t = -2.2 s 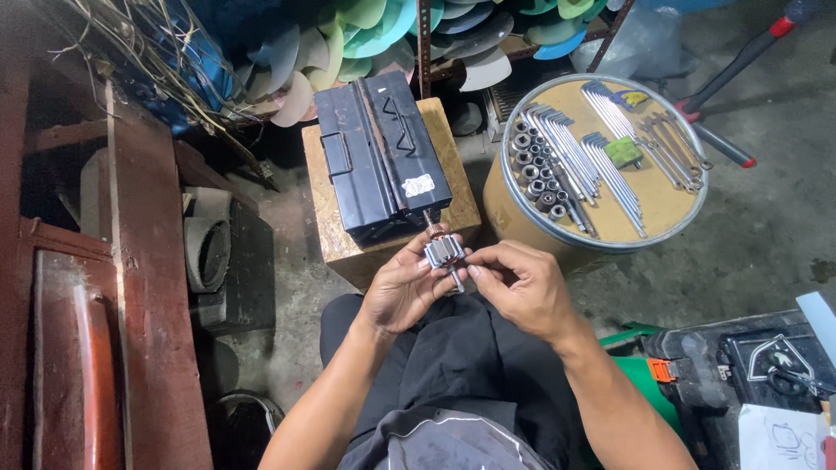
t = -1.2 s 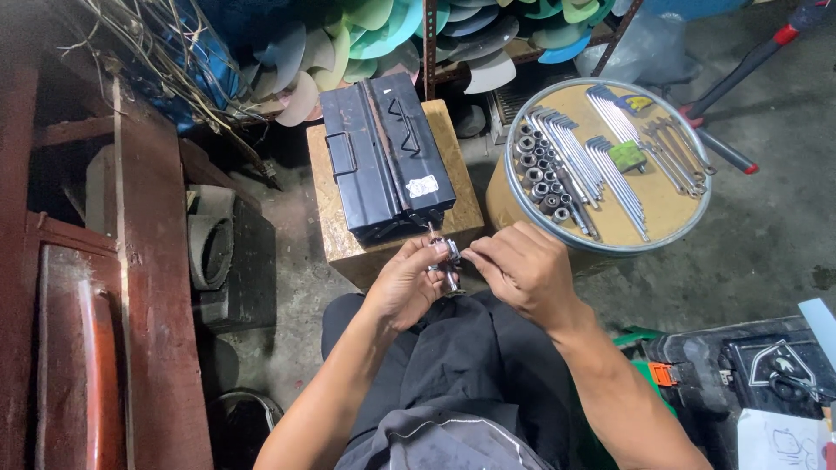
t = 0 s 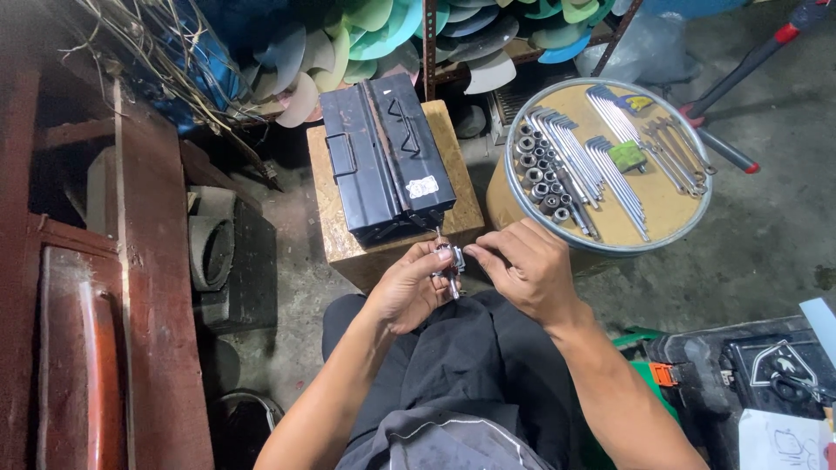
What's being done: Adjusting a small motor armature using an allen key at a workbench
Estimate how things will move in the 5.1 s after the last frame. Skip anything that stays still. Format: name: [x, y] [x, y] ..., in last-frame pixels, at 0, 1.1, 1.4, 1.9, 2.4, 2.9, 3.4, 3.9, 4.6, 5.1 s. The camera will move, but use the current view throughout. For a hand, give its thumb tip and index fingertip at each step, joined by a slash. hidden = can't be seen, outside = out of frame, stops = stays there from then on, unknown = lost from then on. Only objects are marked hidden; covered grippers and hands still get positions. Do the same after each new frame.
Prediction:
left hand: [451, 253]/[441, 247] [454, 281]/[454, 241] [451, 282]/[457, 239] [444, 280]/[452, 240] [441, 278]/[453, 240] [432, 266]/[446, 229] [434, 258]/[450, 228] [434, 253]/[444, 233] [456, 252]/[445, 244] [463, 274]/[455, 241]
right hand: [469, 243]/[478, 244] [476, 245]/[487, 248] [480, 249]/[488, 253] [479, 252]/[487, 255] [479, 251]/[487, 254] [479, 261]/[474, 258] [478, 268]/[471, 264] [473, 264]/[468, 262] [472, 244]/[470, 244] [473, 244]/[474, 241]

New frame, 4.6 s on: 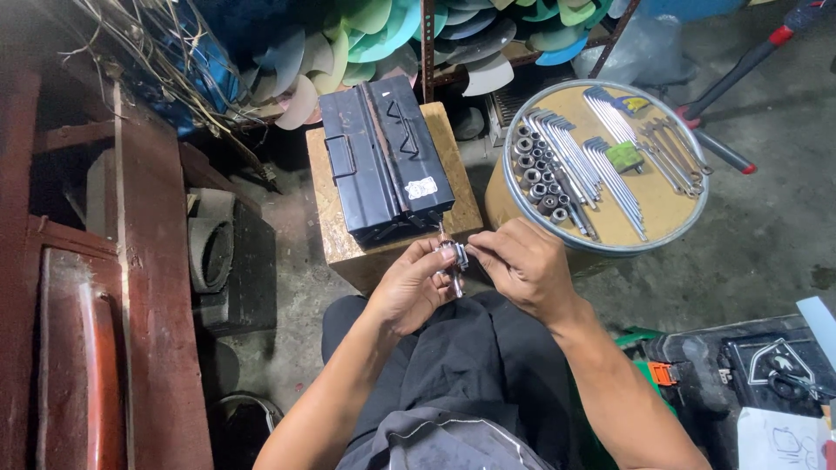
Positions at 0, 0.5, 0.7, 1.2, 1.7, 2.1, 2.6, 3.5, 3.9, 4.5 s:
left hand: [455, 252]/[444, 244] [462, 273]/[454, 241] [460, 275]/[455, 238] [444, 280]/[456, 241] [439, 278]/[454, 239] [433, 276]/[450, 234] [430, 264]/[446, 224] [440, 246]/[436, 239] [448, 251]/[439, 244] [461, 278]/[452, 242]
right hand: [471, 243]/[469, 243] [472, 243]/[473, 240] [477, 244]/[479, 242] [486, 249]/[492, 247] [484, 253]/[488, 252] [482, 259]/[486, 256] [474, 270]/[470, 265] [467, 261]/[463, 260] [466, 246]/[464, 246] [473, 242]/[478, 241]

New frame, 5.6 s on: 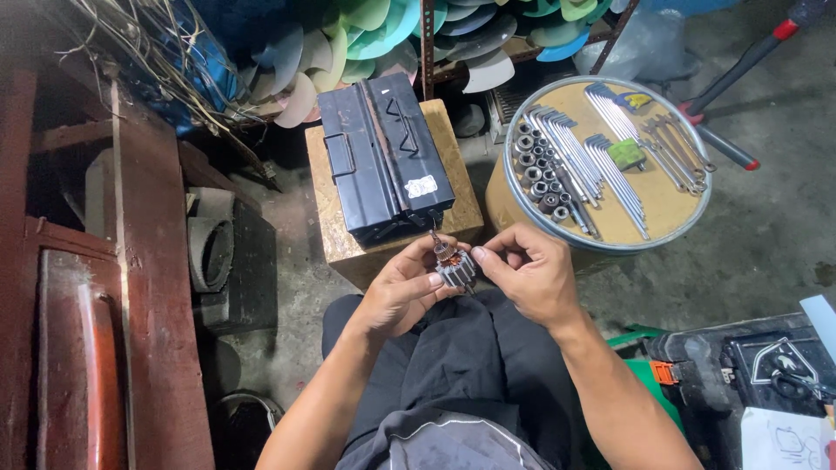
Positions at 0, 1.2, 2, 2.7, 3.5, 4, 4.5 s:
small motor armature: [456, 268] [445, 249] [446, 257] [449, 261] [453, 265] [458, 268] [458, 271]
left hand: [442, 279]/[452, 240] [430, 261]/[446, 228] [448, 249]/[435, 244] [450, 256]/[441, 248] [455, 263]/[446, 249] [460, 279]/[451, 242] [449, 283]/[455, 244]
right hand: [479, 253]/[485, 251] [473, 267]/[465, 264] [463, 246]/[465, 245] [471, 244]/[474, 245] [470, 241]/[476, 240] [474, 244]/[483, 247] [480, 250]/[487, 251]

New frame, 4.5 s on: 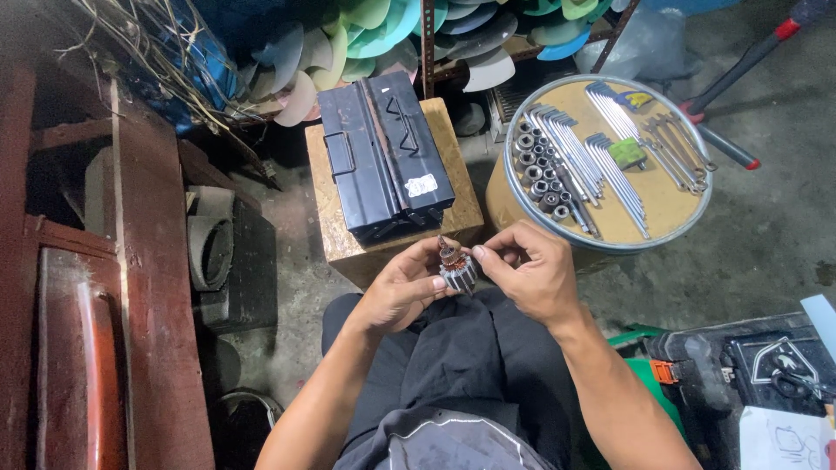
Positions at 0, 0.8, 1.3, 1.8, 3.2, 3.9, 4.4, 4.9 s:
small motor armature: [458, 270] [449, 269] [441, 260] [443, 251] [446, 262] [448, 263] stops
left hand: [449, 282]/[455, 243] [434, 279]/[448, 238] [426, 270]/[442, 229] [429, 263]/[447, 227] [446, 255]/[439, 249] [447, 254]/[440, 248] [450, 258]/[443, 252] [460, 279]/[441, 244]
right hand: [480, 249]/[487, 250] [476, 256]/[481, 259] [472, 266]/[470, 264] [470, 272]/[465, 269] [466, 245]/[471, 244] stops

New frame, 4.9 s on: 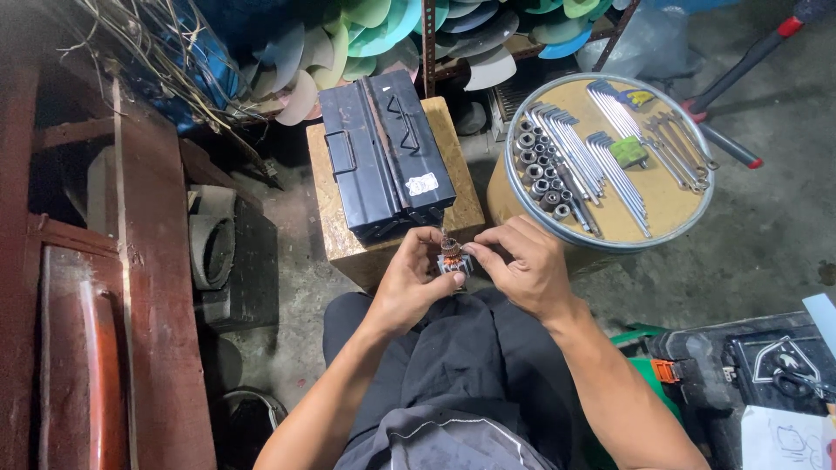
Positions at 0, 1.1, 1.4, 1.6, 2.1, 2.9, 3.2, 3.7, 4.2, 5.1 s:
small motor armature: [455, 262] [457, 259] [457, 259] [457, 259] [455, 259] [444, 244] [446, 244] [445, 243] [440, 260] [440, 272]
left hand: [461, 278]/[441, 242] [457, 277]/[448, 254] [458, 277]/[449, 255] [457, 278]/[449, 257] [455, 279]/[436, 249] [431, 257]/[440, 229] [431, 253]/[444, 233] [431, 251]/[443, 237] [426, 267]/[440, 227] [420, 275]/[448, 236]
right hand: [468, 241]/[475, 241] [470, 237]/[474, 235] [470, 237]/[475, 238] [469, 239]/[476, 239] [476, 242]/[479, 242] [468, 256]/[465, 252] [471, 261]/[466, 257] [472, 260]/[465, 255] [484, 253]/[486, 246] [482, 259]/[483, 255]

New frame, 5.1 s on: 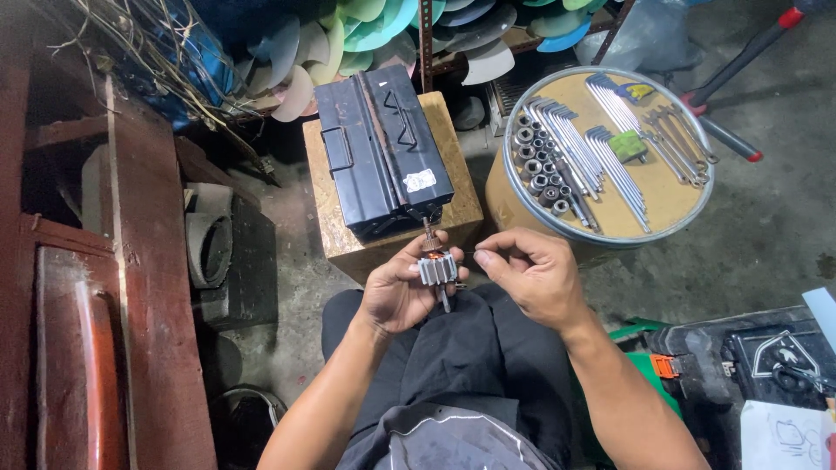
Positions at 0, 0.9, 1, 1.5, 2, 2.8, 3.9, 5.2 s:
small motor armature: [438, 269] [441, 249] [443, 247] [445, 243] [441, 249] [450, 260] [458, 263] [441, 246]
left hand: [418, 272]/[446, 233] [423, 259]/[447, 222] [425, 258]/[449, 221] [427, 250]/[443, 227] [441, 243]/[430, 234] [459, 264]/[441, 236] [453, 281]/[451, 235] [428, 261]/[440, 222]
right hand: [480, 257]/[481, 252] [471, 272]/[466, 267] [470, 272]/[466, 266] [470, 265]/[464, 262] [463, 249]/[463, 250] [465, 241]/[467, 240] [478, 239]/[485, 238] [470, 266]/[466, 259]

